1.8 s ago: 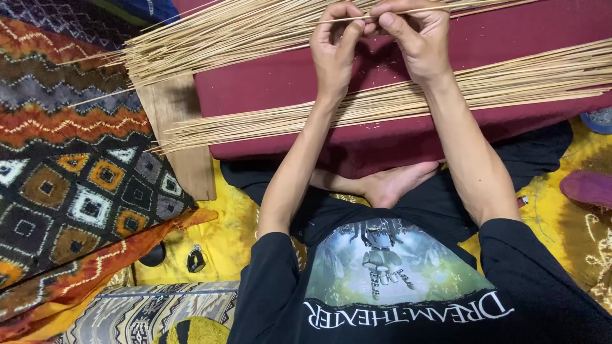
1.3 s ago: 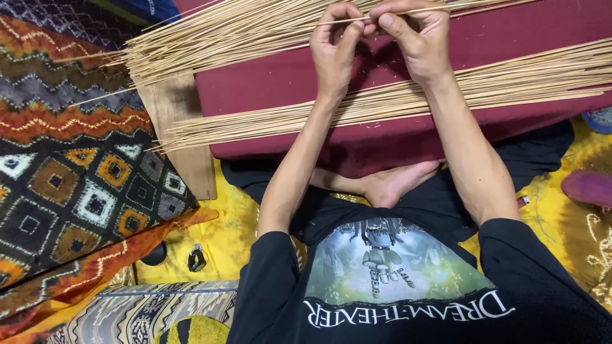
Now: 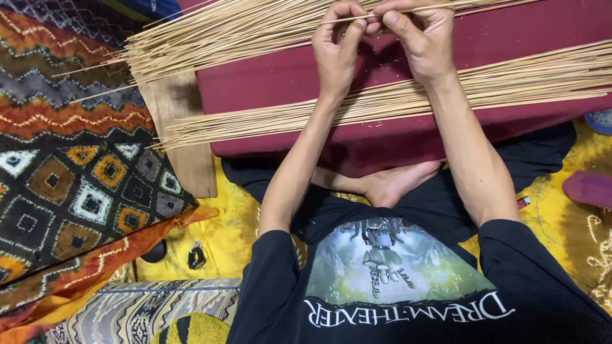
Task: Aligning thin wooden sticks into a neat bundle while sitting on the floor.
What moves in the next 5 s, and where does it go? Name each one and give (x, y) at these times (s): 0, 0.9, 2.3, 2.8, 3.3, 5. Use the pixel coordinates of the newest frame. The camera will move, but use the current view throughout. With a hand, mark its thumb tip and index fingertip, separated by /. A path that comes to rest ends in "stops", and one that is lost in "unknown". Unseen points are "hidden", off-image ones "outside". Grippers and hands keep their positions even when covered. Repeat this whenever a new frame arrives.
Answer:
left hand: (362, 24)/(364, 15) (335, 16)/(338, 6) (358, 13)/(359, 1) (350, 9)/(354, 1) (343, 7)/outside (356, 14)/(361, 5)
right hand: (385, 17)/(382, 9) outside outside outside outside outside

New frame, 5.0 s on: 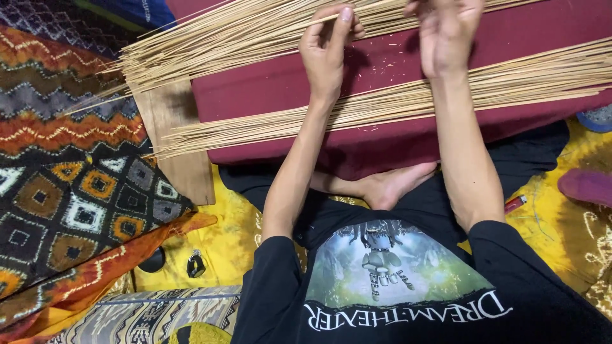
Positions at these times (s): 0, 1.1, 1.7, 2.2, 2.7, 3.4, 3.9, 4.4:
thin wooden stick: (273, 33) (264, 20) (263, 19) (263, 21) (254, 29) (257, 32) (271, 29) (287, 25)
left hand: (347, 15)/(351, 7) (284, 14)/(290, 7) (301, 12)/(306, 1) (292, 15)/(299, 8) (329, 13)/outside (343, 20)/(343, 7) (348, 17)/(350, 5) (354, 18)/(356, 6)

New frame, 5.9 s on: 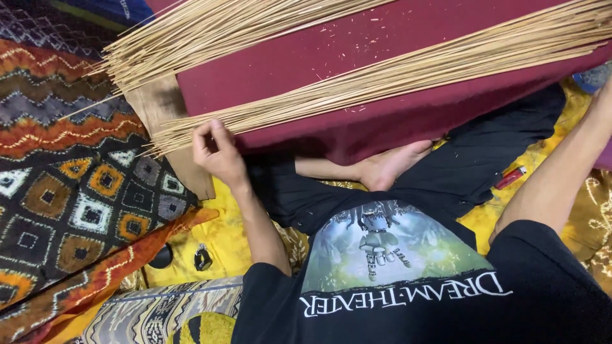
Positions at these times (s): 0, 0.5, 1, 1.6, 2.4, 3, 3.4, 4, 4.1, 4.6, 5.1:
small bundle of wooden sticks: (378, 81) (383, 76) (379, 81) (380, 84) (365, 96) stops
thin wooden stick: hidden hidden hidden hidden (250, 61) (239, 73) (236, 80) (228, 84) (229, 84) (240, 79) (240, 79)
left hand: (216, 120)/(220, 123) (312, 110)/(300, 84) (312, 110)/(306, 90) (321, 116)/(310, 92) (339, 50)/(338, 31) (279, 58)/(277, 53) (319, 48)/(318, 37) (318, 52)/(317, 42) (317, 53)/(315, 43) (310, 51)/(310, 42) (312, 49)/(312, 41)

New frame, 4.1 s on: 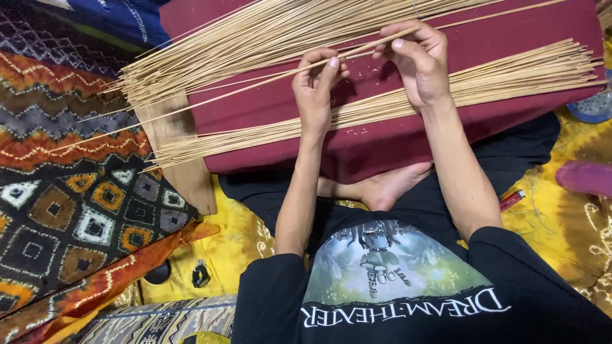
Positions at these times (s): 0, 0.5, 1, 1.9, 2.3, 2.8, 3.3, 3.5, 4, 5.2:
thin wooden stick: (249, 88) (259, 84) (259, 84) (243, 91) (241, 83) (234, 93) (224, 93) (236, 85) (276, 71) (287, 63)
left hand: (335, 62)/(333, 52) (328, 60)/(328, 51) (330, 58)/(330, 50) (333, 59)/(331, 48) (328, 57)/(327, 45) (338, 56)/(338, 45) (344, 55)/(342, 44) (340, 56)/(338, 45) (332, 55)/(332, 47) (327, 55)/(326, 44)
right hand: (394, 45)/(389, 31) (399, 35)/(392, 27) (408, 28)/(404, 21) (401, 31)/(394, 23) (413, 26)/(409, 20) (414, 24)/(406, 14) (413, 28)/(404, 19) (426, 22)/(418, 16) (416, 27)/(416, 20) (422, 25)/(418, 18)

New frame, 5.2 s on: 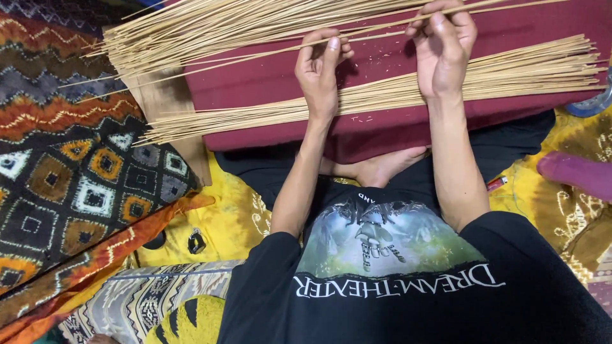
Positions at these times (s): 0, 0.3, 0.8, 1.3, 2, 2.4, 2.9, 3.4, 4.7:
thin wooden stick: (292, 49) (293, 48) (292, 44) (295, 40) (297, 35) (296, 46) (308, 48) (316, 47) (311, 50)
left hand: (335, 43)/(335, 31) (344, 47)/(343, 30) (342, 45)/(343, 33) (358, 49)/(359, 43) (336, 43)/(333, 27) (331, 42)/(331, 31) (337, 46)/(337, 35) (341, 46)/(341, 35) (341, 47)/(336, 32)
right hand: (435, 18)/(431, 11) (423, 21)/(423, 14) (431, 20)/(430, 11) (434, 19)/(433, 5) (435, 22)/(434, 13) (430, 24)/(429, 14) (421, 26)/(421, 17) (427, 23)/(428, 12) (431, 20)/(430, 12)

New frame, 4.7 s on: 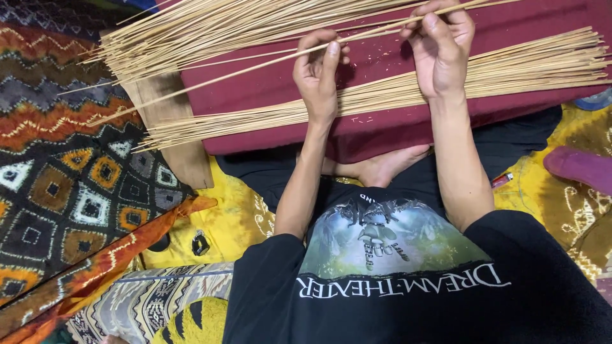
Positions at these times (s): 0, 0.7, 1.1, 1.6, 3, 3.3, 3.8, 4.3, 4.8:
thin wooden stick: (306, 52) (306, 51) (315, 48) (328, 45) (365, 37) (377, 36) (395, 32) (415, 32) (444, 23)
left hand: (336, 47)/(331, 33) (336, 47)/(337, 36) (338, 47)/(341, 35) (336, 47)/(337, 37) (333, 48)/(336, 38) (335, 50)/(337, 38) (335, 50)/(338, 41) (343, 50)/(347, 40) (348, 50)/(349, 39)
right hand: (426, 19)/(425, 10) (418, 25)/(421, 14) (409, 30)/(411, 19) (414, 27)/(416, 17) (416, 26)/(418, 17) (412, 29)/(415, 19) (420, 26)/(422, 17) (402, 37)/(403, 27) (408, 32)/(406, 26)

